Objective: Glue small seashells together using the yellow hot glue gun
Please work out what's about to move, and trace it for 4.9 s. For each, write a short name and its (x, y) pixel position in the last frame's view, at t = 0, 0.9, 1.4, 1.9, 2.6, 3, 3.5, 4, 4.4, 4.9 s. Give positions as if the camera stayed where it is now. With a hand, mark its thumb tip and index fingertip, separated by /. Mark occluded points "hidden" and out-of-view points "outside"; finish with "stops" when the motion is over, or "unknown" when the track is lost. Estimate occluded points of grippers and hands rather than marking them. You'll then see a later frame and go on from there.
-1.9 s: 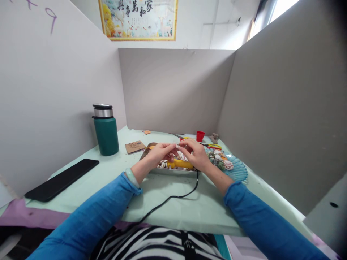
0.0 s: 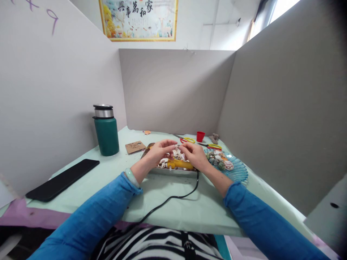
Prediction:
left hand: (177, 146)/(177, 144) (177, 146)/(175, 148) (177, 146)/(174, 150) (177, 146)/(174, 150) (177, 147)/(175, 148) (176, 148)/(174, 147) (176, 149)/(174, 148) (176, 148)/(174, 151) (175, 148)/(174, 151) (176, 150)/(175, 148)

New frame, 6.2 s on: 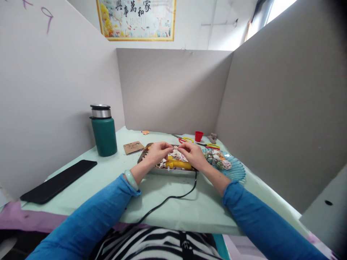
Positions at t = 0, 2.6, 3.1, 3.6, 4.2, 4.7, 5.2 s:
left hand: (174, 150)/(173, 150) (287, 174)/(270, 173) (302, 204)/(293, 203) (282, 177)/(275, 183) (291, 193)/(275, 196) unknown
right hand: (179, 148)/(178, 151) (185, 127)/(187, 127) (185, 130)/(187, 130) (185, 129)/(185, 132) (181, 132)/(182, 135) unknown

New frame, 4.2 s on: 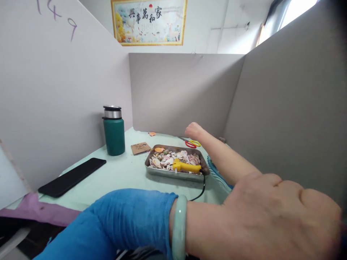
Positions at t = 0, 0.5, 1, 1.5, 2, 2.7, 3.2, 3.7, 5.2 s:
yellow hot glue gun: (186, 167) (186, 167) (186, 167) (182, 164) (194, 139) (192, 143) (188, 148) (190, 146) (193, 144)

